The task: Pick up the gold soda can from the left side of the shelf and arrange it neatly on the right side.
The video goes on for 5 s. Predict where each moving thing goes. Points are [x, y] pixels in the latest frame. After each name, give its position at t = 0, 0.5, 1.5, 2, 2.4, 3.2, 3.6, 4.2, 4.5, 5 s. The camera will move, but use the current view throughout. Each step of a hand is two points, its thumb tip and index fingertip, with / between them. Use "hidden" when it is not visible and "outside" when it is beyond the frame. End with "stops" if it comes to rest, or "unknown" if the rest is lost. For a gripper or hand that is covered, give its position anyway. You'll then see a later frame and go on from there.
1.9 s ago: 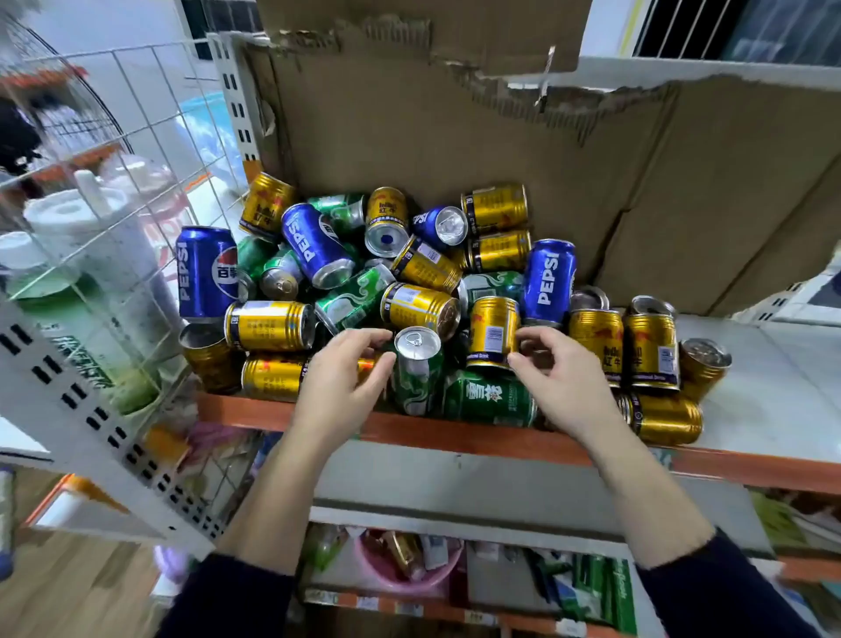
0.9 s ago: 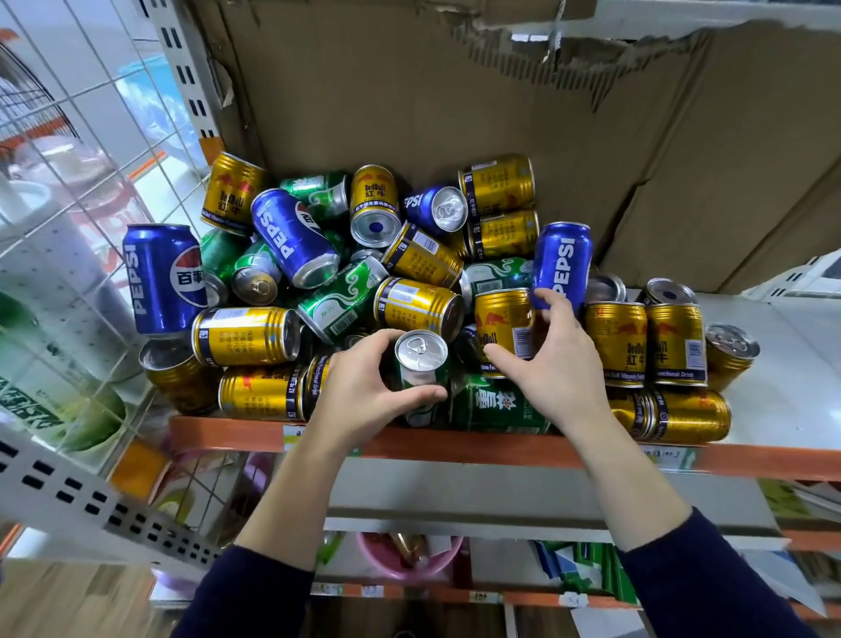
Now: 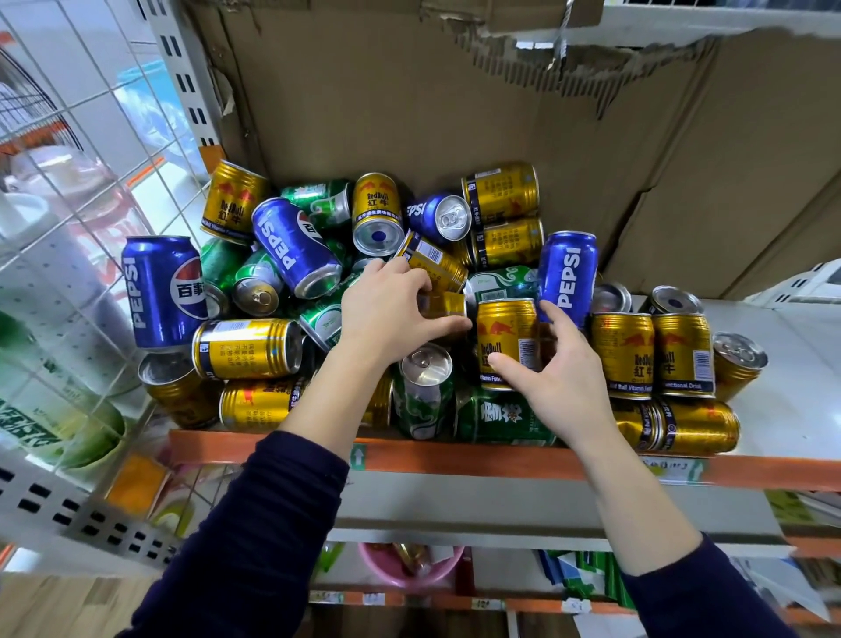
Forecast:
gold Red Bull can: [431, 308] [440, 301] [801, 280] outside [780, 301] stops
gold Red Bull can: [509, 342] [517, 335] outside outside outside outside stops
left hand: [473, 322]/[429, 292] [471, 318]/[435, 287] outside/[777, 244] outside [805, 293]/[761, 285] [797, 318]/[757, 301] [831, 351]/[806, 334] [777, 327]/[746, 304] [649, 331]/[610, 318] [671, 337]/[596, 320]
right hand: [493, 354]/[544, 296] [500, 344]/[547, 296] outside outside outside [835, 310]/outside outside [822, 342]/[809, 323] [723, 335]/[712, 303] [671, 349]/[691, 306]

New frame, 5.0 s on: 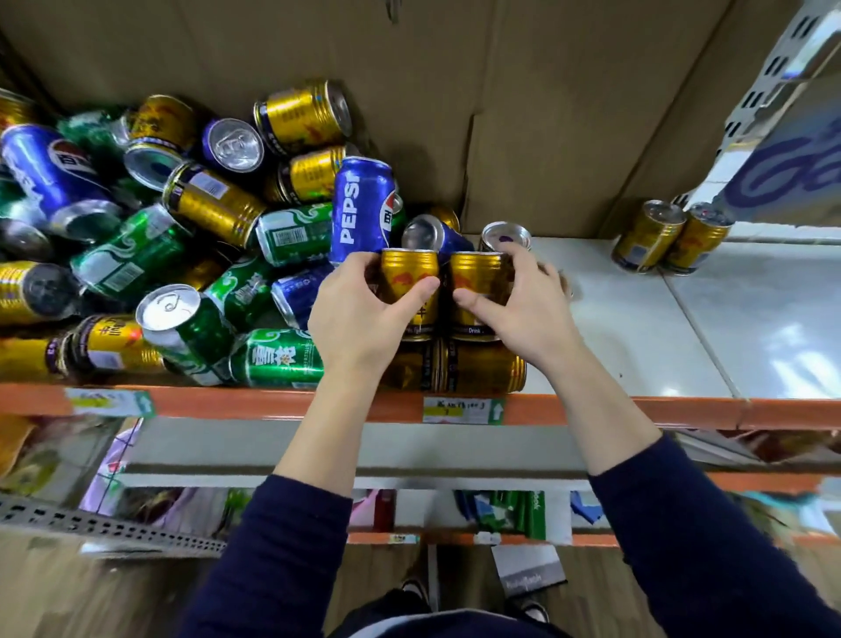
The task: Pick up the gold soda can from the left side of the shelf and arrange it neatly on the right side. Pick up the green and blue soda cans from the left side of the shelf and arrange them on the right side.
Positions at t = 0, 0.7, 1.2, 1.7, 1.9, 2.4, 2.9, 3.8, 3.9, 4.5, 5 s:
gold Red Bull can: [409, 292] [545, 250] [679, 323] [686, 303] [706, 273] [702, 266] stops
gold Red Bull can: [478, 295] [663, 253] [753, 276] [741, 238] stops
green Sprite can: [191, 333] [191, 333] [191, 333] [191, 333] [191, 333] [191, 333] [191, 333] [191, 333] [188, 323] [171, 303] [250, 275]
blue Pepsi can: [364, 210] [364, 210] [364, 210] [364, 210] [364, 210] [364, 210] [364, 210] [362, 212] [361, 212] [336, 233] [392, 231]
left hand: [435, 273]/[381, 257] [579, 220]/[525, 202] [727, 319]/[668, 283] [733, 312]/[679, 270] [752, 282]/[700, 241] [705, 273]/[677, 245] [576, 272]/[551, 245] [197, 287]/[185, 261] [194, 300]/[167, 270] [189, 293]/[151, 271] [269, 226]/[261, 228]
right hand: [455, 287]/[498, 242] [647, 252]/[679, 210] [737, 282]/[771, 244] [733, 252]/[753, 226] [756, 299]/[765, 269] [762, 308]/[762, 277] [644, 281]/[641, 242] [334, 219]/[393, 177] [334, 219]/[389, 176] [312, 242]/[361, 187] [379, 238]/[424, 203]

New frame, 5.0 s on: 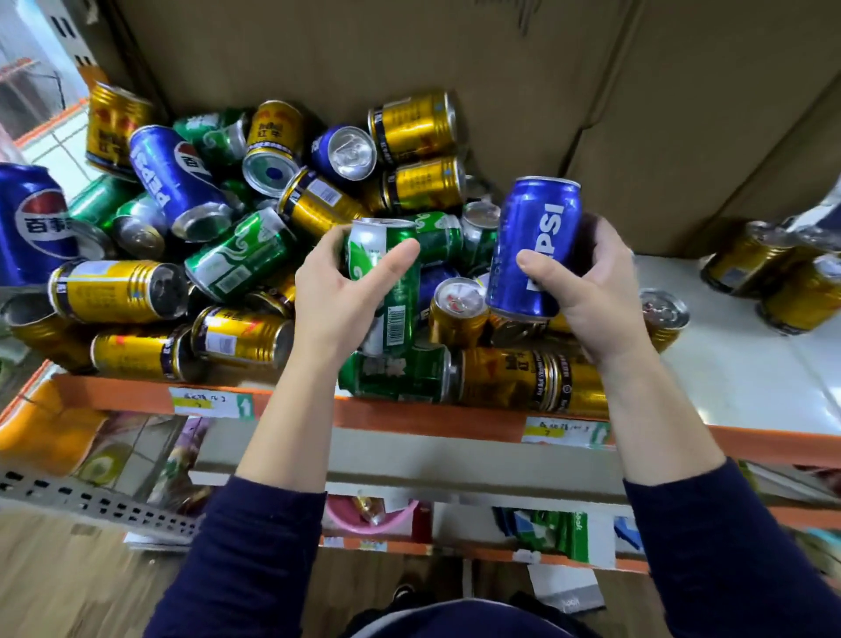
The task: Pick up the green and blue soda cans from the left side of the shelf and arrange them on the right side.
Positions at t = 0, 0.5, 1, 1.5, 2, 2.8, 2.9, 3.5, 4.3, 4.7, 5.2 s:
green Sprite can: [384, 285] [694, 275] outside outside outside stops
blue Pepsi can: [534, 247] [824, 280] outside outside outside outside stops
left hand: [419, 238]/[396, 238] [772, 235]/[713, 229] outside outside outside outside outside outside [639, 332]/[606, 304] [375, 358]/[349, 330] [171, 297]/[144, 275]
right hand: [524, 254]/[554, 218] [834, 282]/outside outside outside outside outside outside outside [719, 313]/[708, 285] [473, 306]/[462, 278] [254, 241]/[248, 217]

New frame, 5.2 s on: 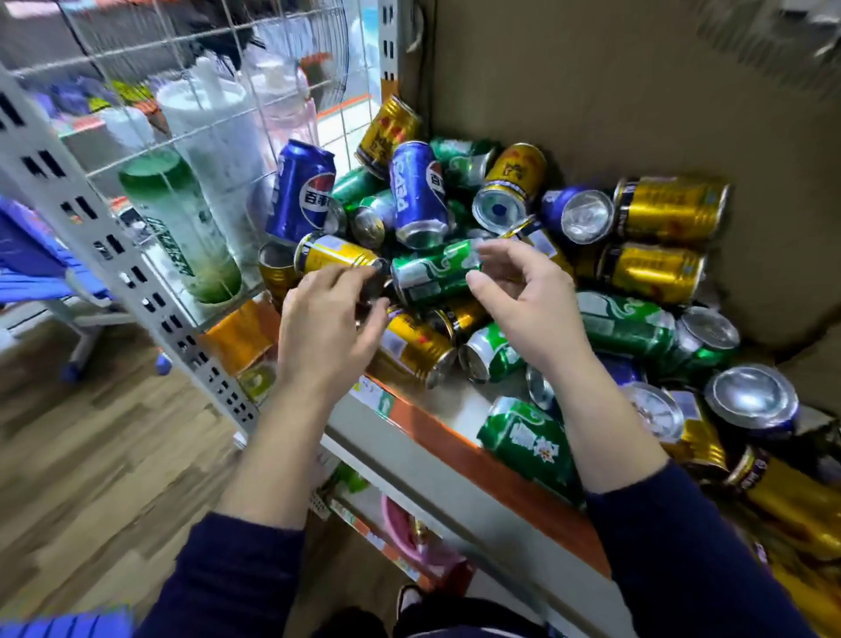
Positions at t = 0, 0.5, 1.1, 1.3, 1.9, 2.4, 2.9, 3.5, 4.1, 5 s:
blue Pepsi can: [301, 192] [303, 186] [305, 164] [377, 179] outside outside outside outside outside outside
blue Pepsi can: [419, 193] [412, 183] [436, 207] [484, 255] outside hidden hidden hidden hidden hidden
left hand: [378, 294]/[366, 266] [311, 208]/[270, 159] [314, 182]/[267, 122] [374, 194]/[346, 140] outside outside unknown
right hand: [465, 272]/[468, 248] [383, 203]/[448, 171] [409, 212]/[472, 189] [466, 258]/[507, 244] outside unknown

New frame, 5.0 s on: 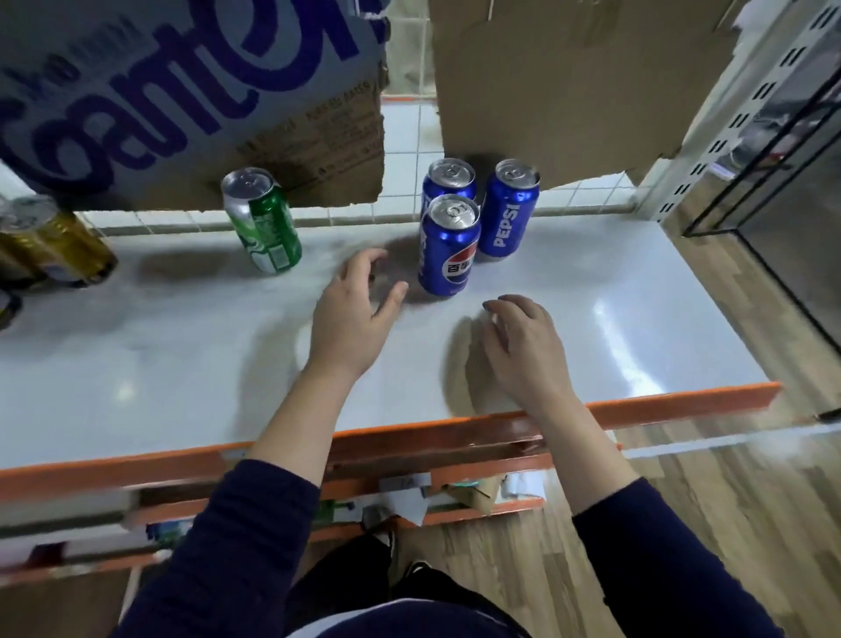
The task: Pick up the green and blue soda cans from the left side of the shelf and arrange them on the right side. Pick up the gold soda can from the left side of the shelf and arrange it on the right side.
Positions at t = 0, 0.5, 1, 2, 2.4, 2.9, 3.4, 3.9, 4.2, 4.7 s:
left hand: [391, 290]/[372, 260] outside outside outside outside outside outside outside outside outside
right hand: [480, 324]/[478, 307] [135, 430]/[123, 407] outside outside outside outside outside outside outside outside

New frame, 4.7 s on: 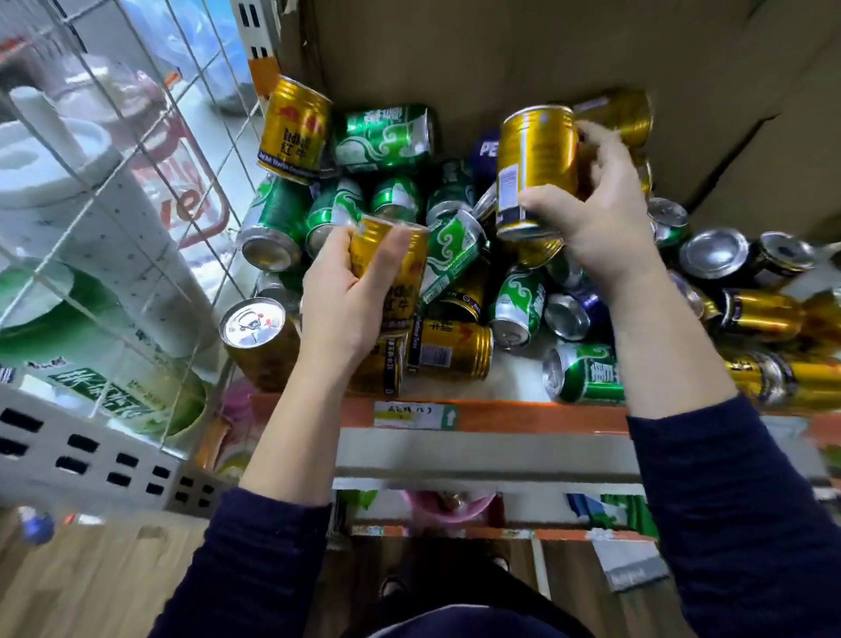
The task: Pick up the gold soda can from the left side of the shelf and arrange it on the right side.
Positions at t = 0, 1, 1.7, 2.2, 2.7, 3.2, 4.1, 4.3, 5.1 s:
gold Red Bull can: [386, 274] outside outside outside outside outside stops
gold Red Bull can: [536, 174] outside outside outside outside stops
gold Red Bull can: [808, 381] [808, 381] [808, 381] [808, 381] [808, 381] [808, 381] [807, 371] [780, 370] outside
gold Red Bull can: [827, 322] [827, 322] [827, 322] [827, 322] [827, 322] [827, 322] [837, 326] outside outside
left hand: [399, 227]/[386, 257] outside outside outside outside outside outside/[807, 339] [810, 398]/[794, 331] outside
right hand: [521, 190]/[568, 127] outside outside outside outside outside [840, 340]/outside outside outside

